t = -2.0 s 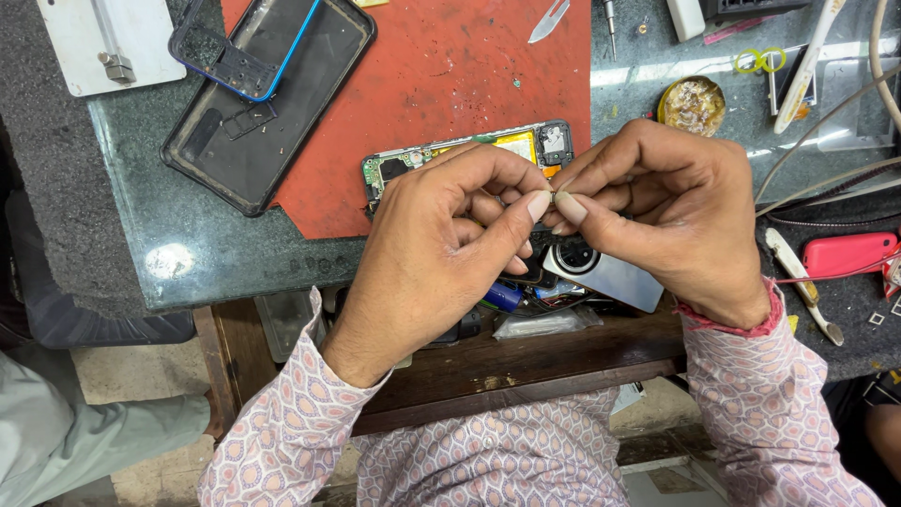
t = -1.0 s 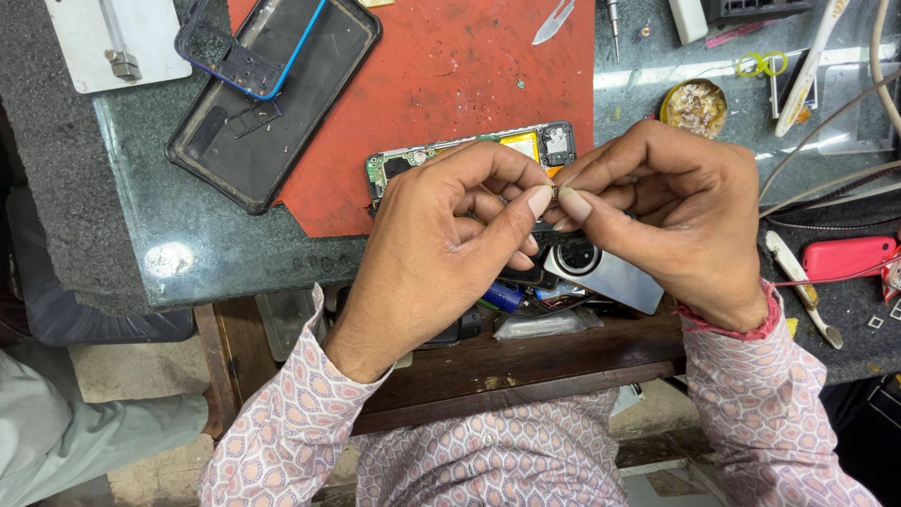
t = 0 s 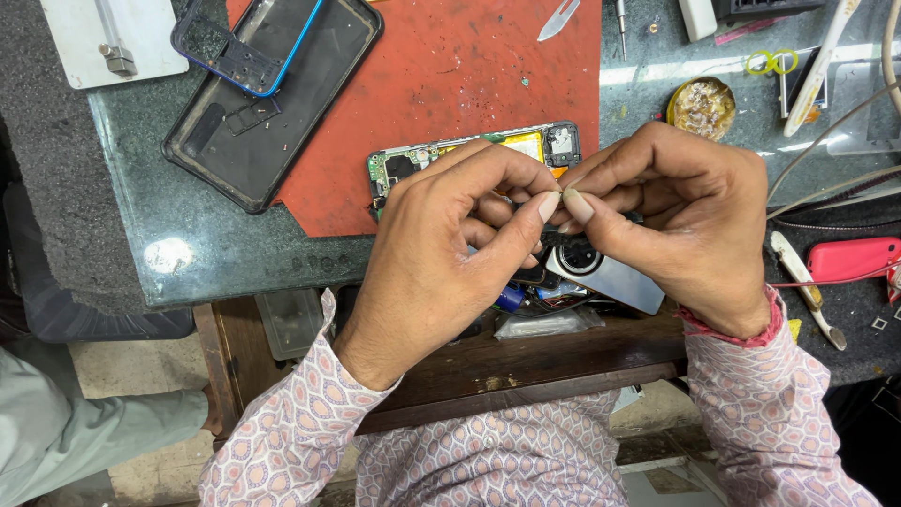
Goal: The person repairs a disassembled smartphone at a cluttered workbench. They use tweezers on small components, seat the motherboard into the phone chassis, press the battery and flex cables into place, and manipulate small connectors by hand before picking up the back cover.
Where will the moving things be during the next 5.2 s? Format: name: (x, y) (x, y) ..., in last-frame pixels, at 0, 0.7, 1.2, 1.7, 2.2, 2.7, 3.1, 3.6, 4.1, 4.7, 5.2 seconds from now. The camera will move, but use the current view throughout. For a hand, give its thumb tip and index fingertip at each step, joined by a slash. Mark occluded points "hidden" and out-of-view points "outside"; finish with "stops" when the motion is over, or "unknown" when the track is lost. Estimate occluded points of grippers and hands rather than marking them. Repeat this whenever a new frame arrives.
opened smartphone with yellow battery: (476, 168) (476, 168) (476, 168) (476, 168) (476, 168) (476, 168) (476, 168) (476, 199) (488, 155) (431, 124) (436, 119)
left hand: (546, 206)/(549, 189) (548, 199)/(554, 179) (546, 200)/(554, 177) (547, 201)/(554, 182) (548, 205)/(559, 185) (543, 192)/(553, 169) (445, 120)/(463, 104) (360, 99)/(382, 83) (258, 88)/(235, 5) (444, 165)/(482, 75) (490, 191)/(481, 55)
right hand: (580, 200)/(588, 188) (585, 201)/(593, 177) (580, 200)/(595, 170) (582, 198)/(594, 169) (581, 199)/(591, 178) (601, 172)/(601, 161) (546, 243)/(573, 154) (515, 252)/(518, 157) (582, 173)/(545, 130) outside outside

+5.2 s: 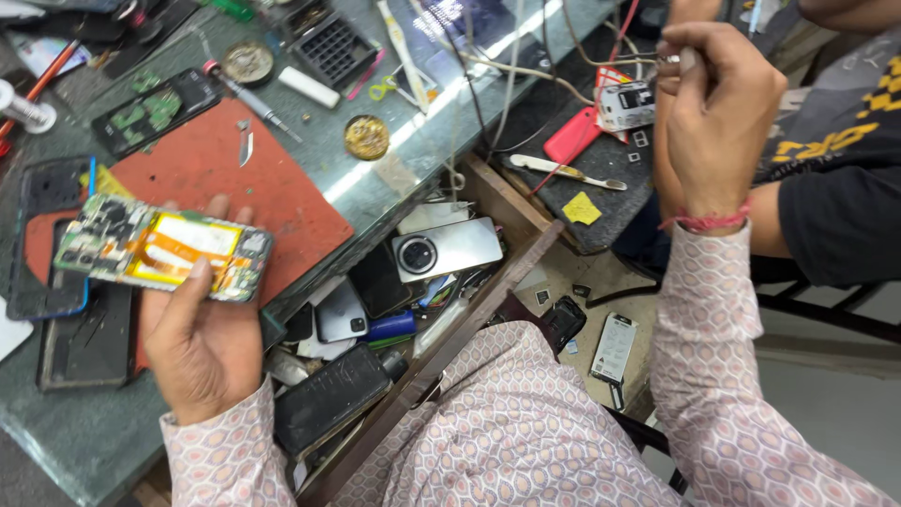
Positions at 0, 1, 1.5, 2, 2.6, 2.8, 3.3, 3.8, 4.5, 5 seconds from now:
opened smartphone with yellow battery: (163, 249) (168, 242) (175, 239) (170, 240) (144, 250) (135, 257) (114, 260) (107, 263) (111, 256) (131, 243)
grey braided charging cable: hidden hidden hidden hidden hidden hidden (482, 401) (447, 296) (430, 317) (504, 305)
left hand: (204, 263)/(170, 203) (215, 264)/(168, 199) (225, 261)/(180, 198) (225, 264)/(170, 199) (195, 268)/(165, 209) (203, 273)/(152, 215) (228, 273)/(162, 224) (206, 281)/(143, 219) (217, 272)/(159, 219) (239, 274)/(182, 214)
right hand: (695, 52)/(673, 36) (589, 117)/(583, 103) (626, 20)/(639, 1) outside (637, 187)/(630, 183) (576, 295)/(566, 291) outside (337, 305)/(346, 296) (307, 286)/(305, 280) (296, 279)/(300, 270)

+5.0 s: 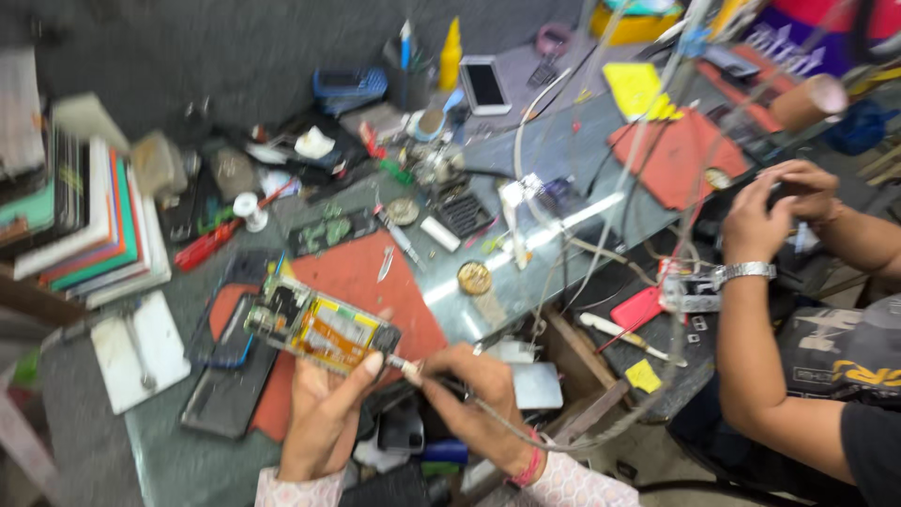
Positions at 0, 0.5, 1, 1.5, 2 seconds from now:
opened smartphone with yellow battery: (321, 324) (326, 329) (331, 330) (328, 328) (350, 328)
grey braided charging cable: (591, 442) (614, 417) (644, 408) (631, 397) (629, 360)
left hand: (377, 365)/(347, 310) (378, 363)/(346, 309) (387, 357)/(339, 299) (375, 358)/(333, 301) (392, 382)/(363, 310)
right hand: (419, 379)/(426, 372) (423, 395)/(428, 381) (418, 410)/(422, 372) (400, 398)/(402, 361) (432, 369)/(420, 339)

